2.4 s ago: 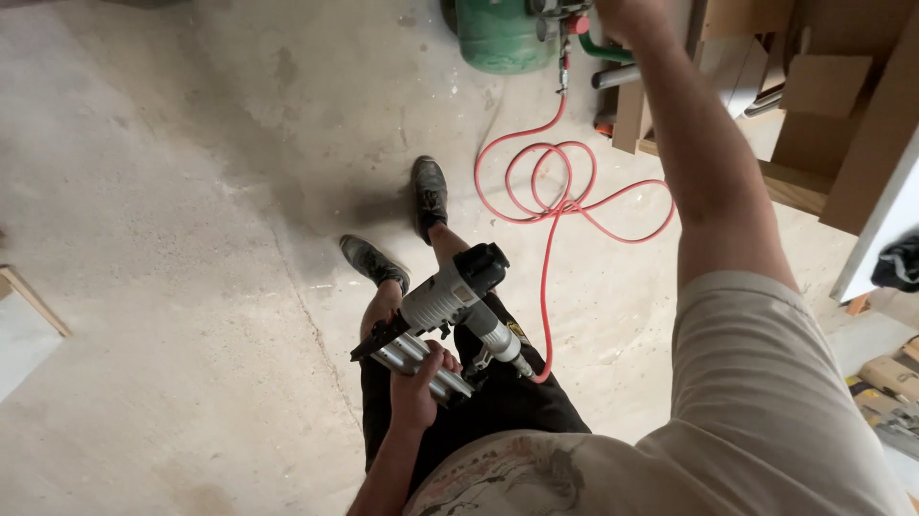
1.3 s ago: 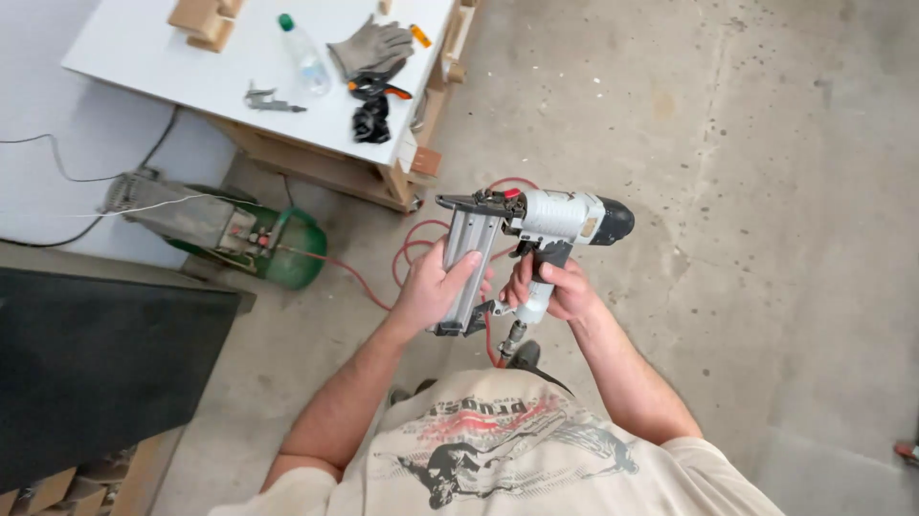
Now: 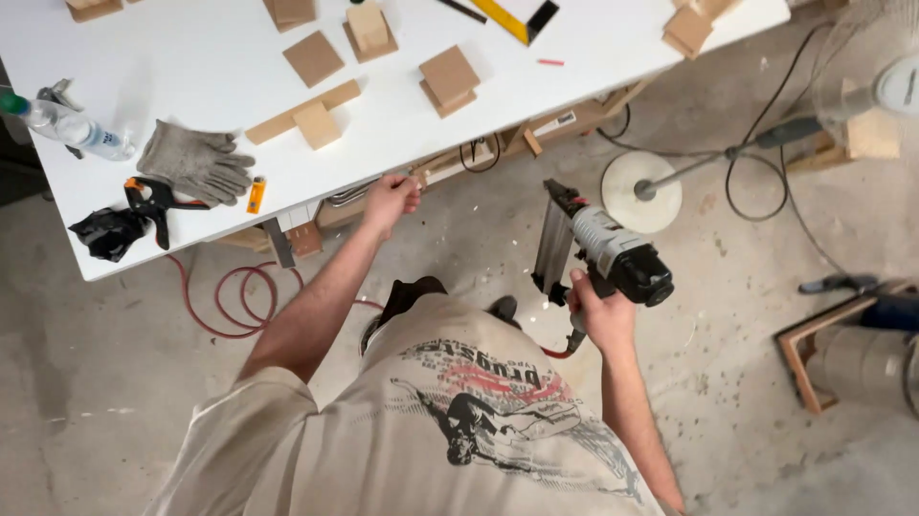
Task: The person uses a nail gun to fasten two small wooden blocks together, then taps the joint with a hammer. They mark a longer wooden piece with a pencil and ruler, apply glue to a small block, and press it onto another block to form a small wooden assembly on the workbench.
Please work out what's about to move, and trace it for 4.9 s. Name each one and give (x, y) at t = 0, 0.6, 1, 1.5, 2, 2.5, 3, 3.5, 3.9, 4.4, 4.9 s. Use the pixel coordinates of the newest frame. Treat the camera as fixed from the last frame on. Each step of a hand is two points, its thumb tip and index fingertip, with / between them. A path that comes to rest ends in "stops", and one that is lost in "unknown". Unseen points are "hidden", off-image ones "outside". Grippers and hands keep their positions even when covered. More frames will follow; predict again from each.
pneumatic nail gun: (596, 251) (575, 117) (558, 80) (524, 58) (511, 47) (509, 48) (510, 47) (524, 31) (501, 47) (489, 49) (491, 55)
wooden block with square end plates: (449, 80) (454, 75) (458, 63) (461, 74) stops
left hand: (415, 180)/(414, 185) (453, 86)/(431, 105) (463, 73)/(439, 94) (467, 83)/(441, 100) (466, 82)/(440, 99) (466, 82)/(439, 100) (466, 82)/(439, 99) (465, 83)/(438, 101) (456, 72)/(435, 97) stops
right hand: (573, 271)/(572, 306) (570, 116)/(600, 135) (555, 75)/(580, 89) (531, 50)/(545, 56) (512, 48)/(542, 49) (507, 47)/(535, 50) (507, 46)/(532, 46) (522, 39)/(557, 43) (502, 51)/(533, 51) (488, 52)/(520, 54) (489, 58)/(522, 55)

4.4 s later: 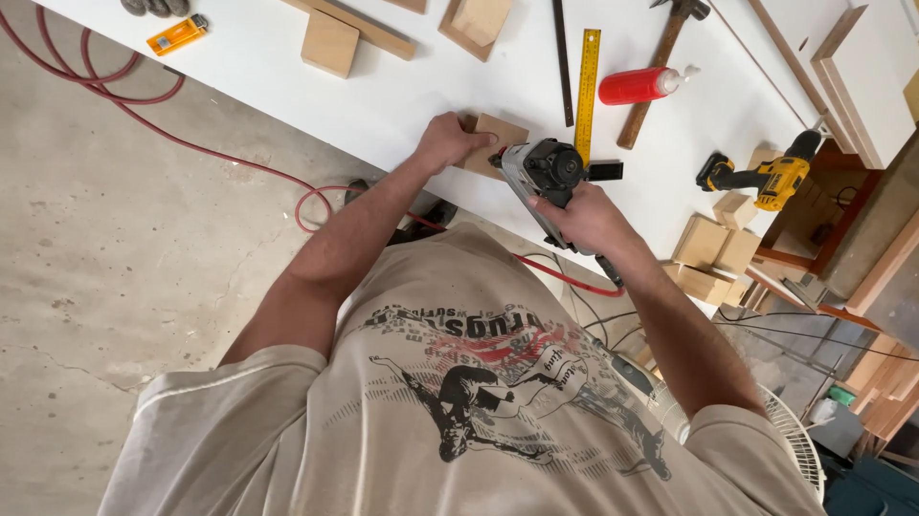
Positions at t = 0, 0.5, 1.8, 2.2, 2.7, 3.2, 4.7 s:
pneumatic nail gun: (540, 175) (538, 171) (689, 205) (688, 184) (704, 175) (667, 180) (667, 180)
claw hammer: (661, 54) (661, 54) (661, 54) (661, 54) (661, 54) (681, 52) (527, 172)
left hand: (500, 142)/(467, 131) (497, 143)/(466, 133) (504, 139)/(471, 124) (524, 139)/(484, 115) (512, 128)/(480, 114) (482, 191)/(465, 130) (493, 130)/(486, 111)
right hand: (533, 199)/(552, 230) (529, 198)/(553, 225) (649, 213)/(657, 221) (640, 177)/(661, 185) (667, 144)/(686, 153) (668, 55)/(675, 47) (515, 179)/(523, 176)

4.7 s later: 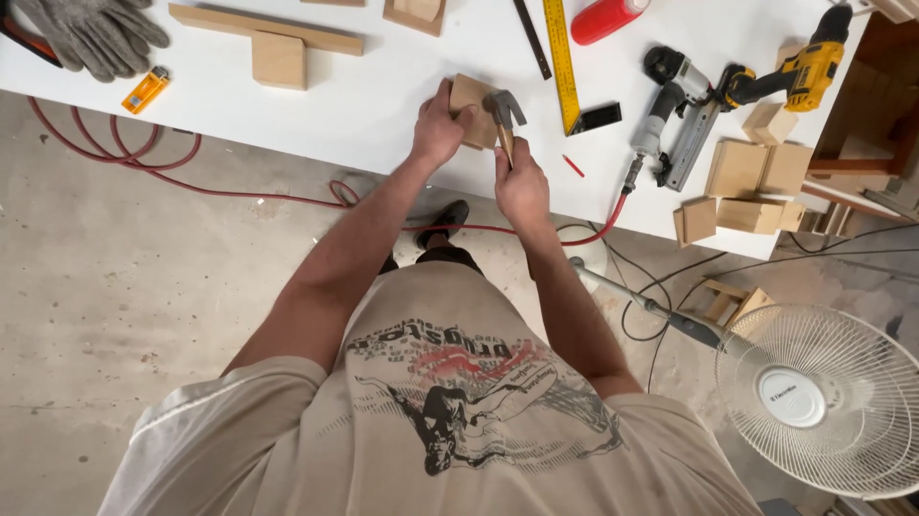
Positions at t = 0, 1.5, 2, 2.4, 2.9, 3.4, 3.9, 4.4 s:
claw hammer: (507, 140) (517, 159) (507, 159) (514, 161) (503, 153) (543, 169) (524, 144) (513, 141)
left hand: (469, 107)/(460, 90) (465, 103)/(460, 87) (465, 103)/(451, 79) (450, 102)/(452, 78) (451, 102)/(461, 87) (488, 101)/(445, 73) (492, 118)/(459, 77) (485, 118)/(455, 78)
right hand: (500, 151)/(510, 146) (510, 166)/(516, 167) (498, 171)/(507, 167) (503, 170)/(512, 178) (494, 159)/(504, 159) (529, 170)/(529, 170) (511, 145)/(517, 154) (501, 142)/(513, 150)

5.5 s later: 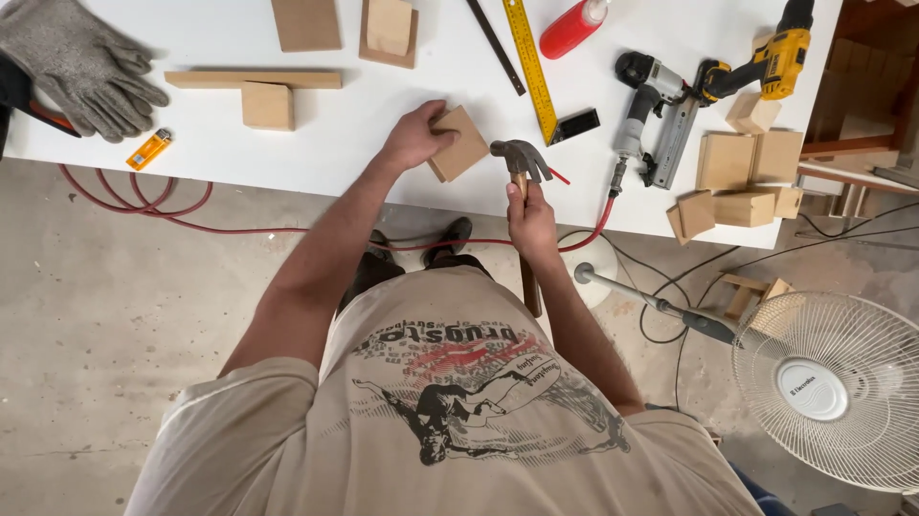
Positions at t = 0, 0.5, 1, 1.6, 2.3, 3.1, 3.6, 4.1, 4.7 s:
claw hammer: (521, 193) (486, 162) (480, 161) (480, 156) (482, 160) (481, 159) (550, 253) (527, 256) (514, 241)
left hand: (457, 139)/(443, 105) (459, 152)/(433, 120) (459, 153)/(433, 121) (456, 152)/(432, 119) (456, 151)/(432, 119) (454, 146)/(434, 117) (453, 141)/(434, 118) (464, 145)/(432, 110) (467, 159)/(439, 116)
right hand: (510, 187)/(512, 200) (481, 166)/(491, 164) (479, 159)/(491, 170) (478, 160)/(488, 165) (479, 159)/(488, 170) (478, 161)/(488, 166) (545, 234)/(541, 244) (517, 233)/(515, 240) (506, 221)/(510, 227)

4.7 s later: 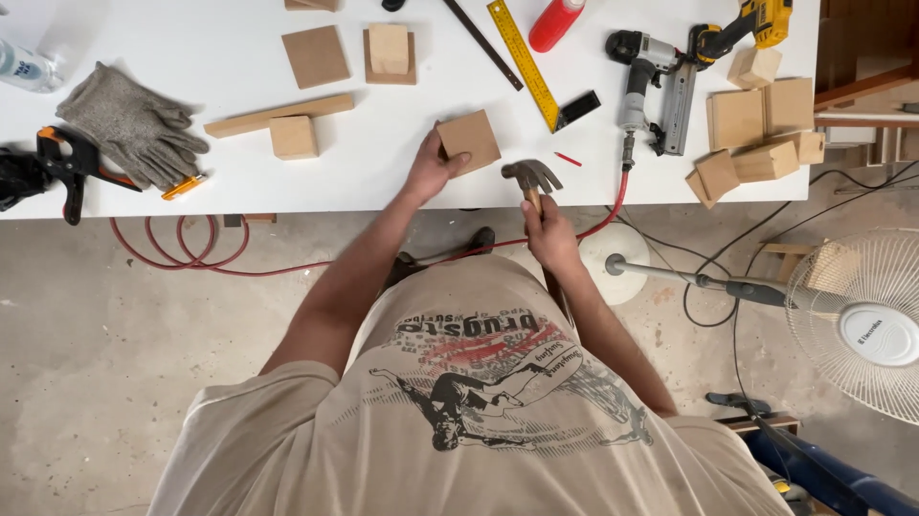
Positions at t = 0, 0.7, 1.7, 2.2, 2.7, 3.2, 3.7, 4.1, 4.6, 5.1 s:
claw hammer: (536, 204) (482, 142) (628, 27) outside (598, 22) stops
wooden block with square end plates: (468, 142) (461, 130) (466, 120) stops
left hand: (480, 154)/(448, 121) (461, 142)/(428, 124) (456, 157)/(483, 127) (448, 195)/(439, 216) (419, 137)/(418, 145) (431, 112)/(417, 120) (389, 131)/(382, 136) (460, 119)/(430, 119) (359, 159)/(339, 123) (312, 159)/(299, 105)
right hand: (527, 204)/(532, 211) (473, 147)/(486, 143) (617, 31)/(623, 9) outside (628, 28)/(627, 20) (508, 120)/(504, 121) (520, 126)/(515, 129) (475, 123)/(489, 120) (526, 144)/(512, 147) (516, 149)/(510, 150)

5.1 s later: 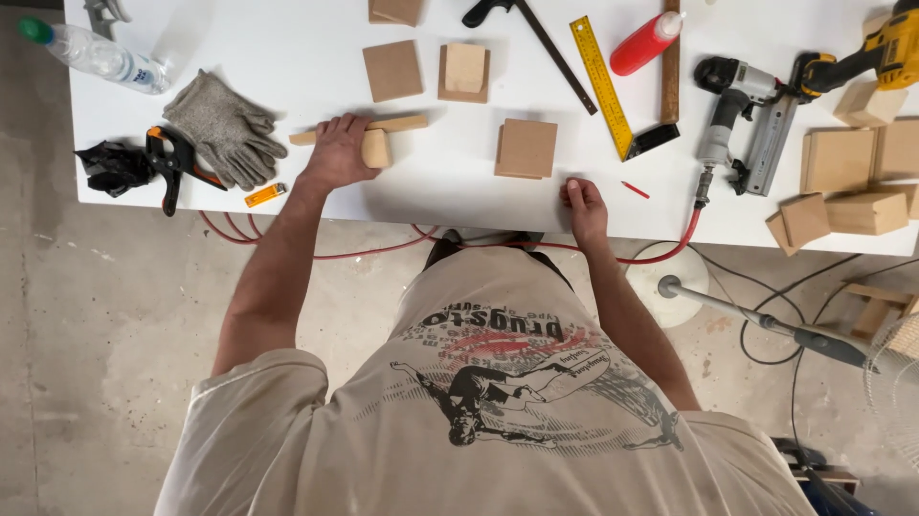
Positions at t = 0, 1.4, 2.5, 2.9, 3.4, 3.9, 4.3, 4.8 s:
wooden block with square end plates: (526, 149) (524, 145) (527, 149) (535, 139) (546, 135) stops
long wooden strip: (359, 129) (514, 171) (500, 206) (470, 201) (440, 180) (445, 186) (528, 181) (531, 170)
small wooden block: (372, 149) (524, 198) (520, 189) (491, 186) (464, 163) (465, 171) (473, 178) (484, 187)
left hand: (375, 175)/(368, 122) (522, 230)/(531, 164) (508, 212)/(529, 192) (481, 220)/(502, 186) (452, 203)/(459, 156) (445, 205)/(449, 174) (496, 189)/(507, 159) (526, 166)/(553, 107)
right hand: (575, 181)/(569, 180) (546, 141)/(536, 129) (542, 143)/(539, 122) (554, 134)/(555, 115) (555, 158)/(557, 153) (543, 188)/(552, 170) (562, 210)/(571, 185) (562, 192)/(568, 168)

